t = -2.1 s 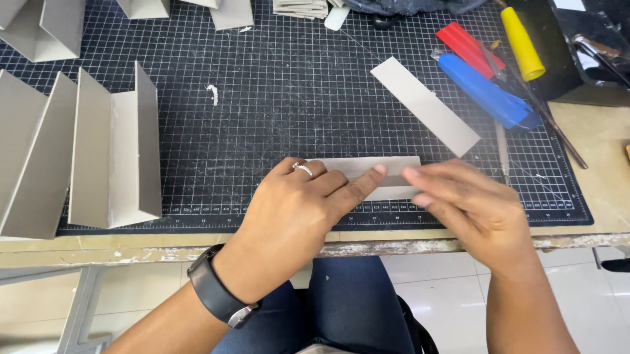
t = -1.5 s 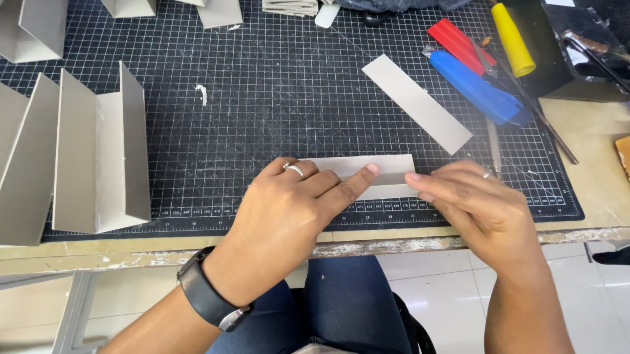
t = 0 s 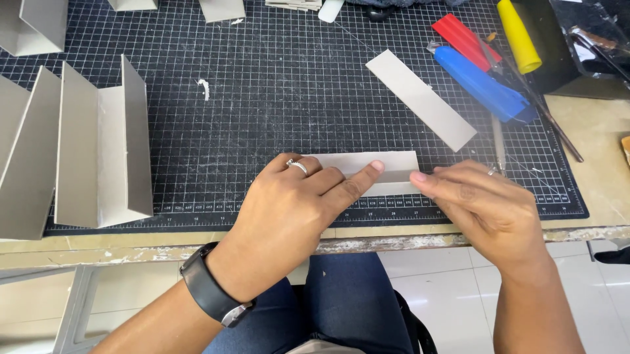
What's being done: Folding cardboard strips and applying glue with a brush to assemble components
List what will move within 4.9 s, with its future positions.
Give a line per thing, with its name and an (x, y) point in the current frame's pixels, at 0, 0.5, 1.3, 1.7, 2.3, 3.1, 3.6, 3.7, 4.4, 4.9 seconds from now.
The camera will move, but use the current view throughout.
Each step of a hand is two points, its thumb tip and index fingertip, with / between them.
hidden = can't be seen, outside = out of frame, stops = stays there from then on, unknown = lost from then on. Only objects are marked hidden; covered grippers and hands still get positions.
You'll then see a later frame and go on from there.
right hand: (429, 194)/(417, 179) (427, 194)/(417, 179) (426, 195)/(416, 180) (426, 193)/(415, 178) (423, 199)/(413, 175) (408, 194)/(395, 180) (406, 193)/(392, 178) (407, 193)/(394, 179) (412, 194)/(396, 182) (426, 195)/(413, 181)

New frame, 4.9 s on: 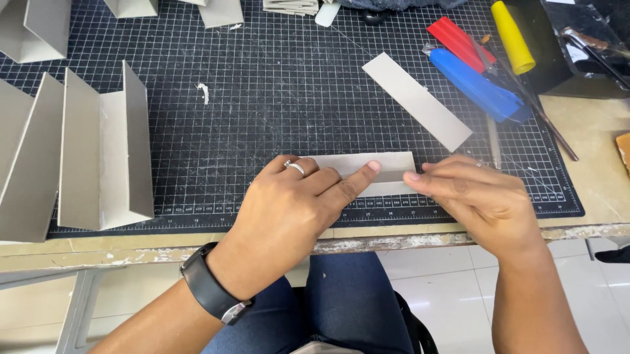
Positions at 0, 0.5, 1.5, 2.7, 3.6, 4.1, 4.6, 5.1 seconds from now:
left hand: (341, 190)/(373, 164) (339, 191)/(371, 164) (271, 199)/(301, 176) (278, 204)/(302, 177) (277, 204)/(300, 174) (278, 202)/(300, 173) (277, 202)/(300, 171) (270, 202)/(301, 172)

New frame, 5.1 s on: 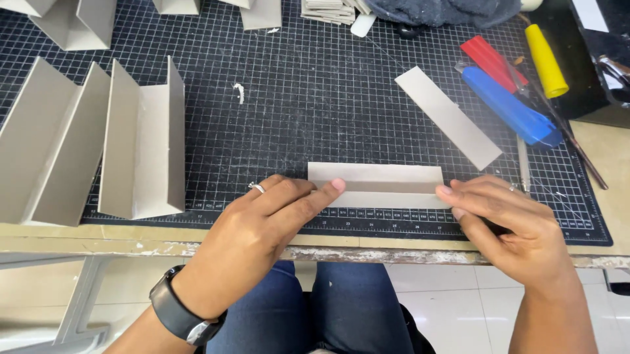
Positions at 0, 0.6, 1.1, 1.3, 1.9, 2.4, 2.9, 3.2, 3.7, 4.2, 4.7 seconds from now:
L-shaped grey cardboard piece: (376, 186) (376, 187) (373, 186) (374, 186) (375, 186) (377, 188) (377, 188) (378, 187) (377, 187) (387, 190) (389, 194)
left hand: (302, 210)/(337, 183) (294, 214)/(339, 185) (302, 210)/(336, 186) (302, 209)/(337, 184) (305, 211)/(336, 183) (360, 195)/(387, 169) (366, 202)/(402, 164) (365, 200)/(404, 164) (365, 200)/(403, 164) (368, 203)/(360, 112) (364, 134)/(326, 86)
right hand: (458, 210)/(444, 192) (456, 213)/(447, 194) (454, 213)/(443, 193) (452, 213)/(442, 193) (450, 212)/(441, 195) (452, 211)/(439, 193) (451, 213)/(438, 195) (449, 211)/(438, 193) (453, 212)/(438, 193) (477, 191)/(484, 144) (454, 207)/(446, 170)

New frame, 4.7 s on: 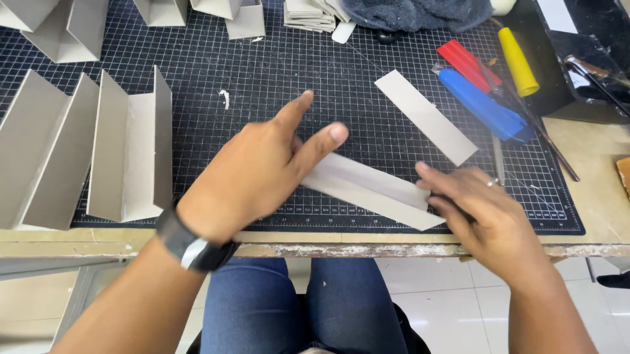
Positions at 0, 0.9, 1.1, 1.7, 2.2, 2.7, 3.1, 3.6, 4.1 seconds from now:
L-shaped grey cardboard piece: (366, 191) (343, 173) (339, 182) (369, 174) (388, 172) (396, 174) (381, 174) (368, 170) (368, 173)
thin black glue brush: (603, 90) (603, 90) (603, 90) (603, 90) outside outside outside outside (575, 173)
left hand: (340, 135)/(307, 92) (338, 277)/(335, 244) (333, 292)/(311, 259) (317, 239)/(307, 204) (306, 178)/(321, 181) (375, 161)/(392, 134) (367, 154)/(380, 143) (368, 151)/(376, 146) (370, 148)/(369, 152)
right hand: (433, 203)/(422, 167) (411, 166)/(408, 151) (399, 159)/(394, 147) (469, 202)/(471, 193) outside outside outside/(625, 69) outside outside/(622, 164)

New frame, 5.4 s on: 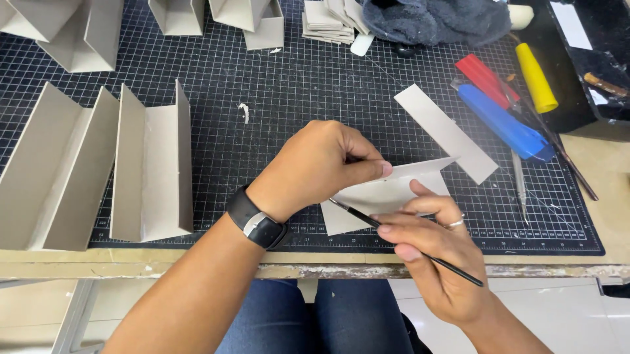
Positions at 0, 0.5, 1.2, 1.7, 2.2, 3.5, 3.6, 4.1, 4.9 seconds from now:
L-shaped grey cardboard piece: (386, 196) (389, 195) (390, 197) (399, 201) stops
thin black glue brush: (406, 242) (453, 238) (527, 227) outside outside (500, 237) (520, 239) (529, 231) (502, 242)
left hand: (389, 169)/(383, 177) (390, 170)/(385, 177) (391, 171)/(388, 181) (395, 176)/(395, 186) (393, 174)/(393, 184) stops
right hand: (406, 244)/(382, 231) (450, 236)/(432, 224) (530, 227)/(511, 218) outside outside (486, 246)/(475, 234) (502, 239)/(489, 226) (518, 229)/(505, 221) (484, 243)/(477, 234)

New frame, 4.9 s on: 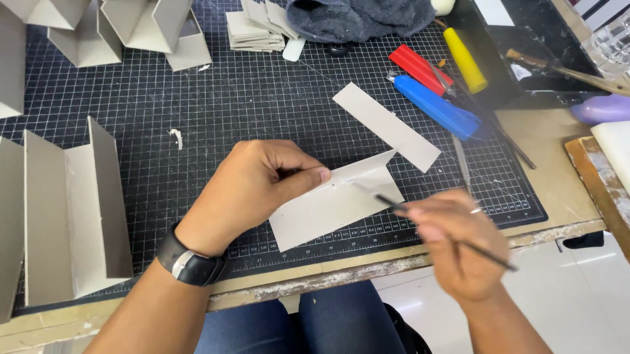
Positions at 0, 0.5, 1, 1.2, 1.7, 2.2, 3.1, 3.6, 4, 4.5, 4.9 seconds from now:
thin black glue brush: (433, 226) (402, 233) (441, 225) (418, 233) (398, 240) (389, 246) (366, 252) (401, 240) (410, 236) (387, 241) (458, 206)
right hand: (423, 228)/(415, 221) (390, 236)/(384, 227) (431, 218)/(422, 211) (403, 232)/(399, 225) (387, 240)/(377, 230) (373, 244)/(364, 236) (355, 252)/(345, 242) (388, 243)/(381, 235) (399, 234)/(390, 230) (377, 243)/(368, 231) (456, 201)/(441, 197)

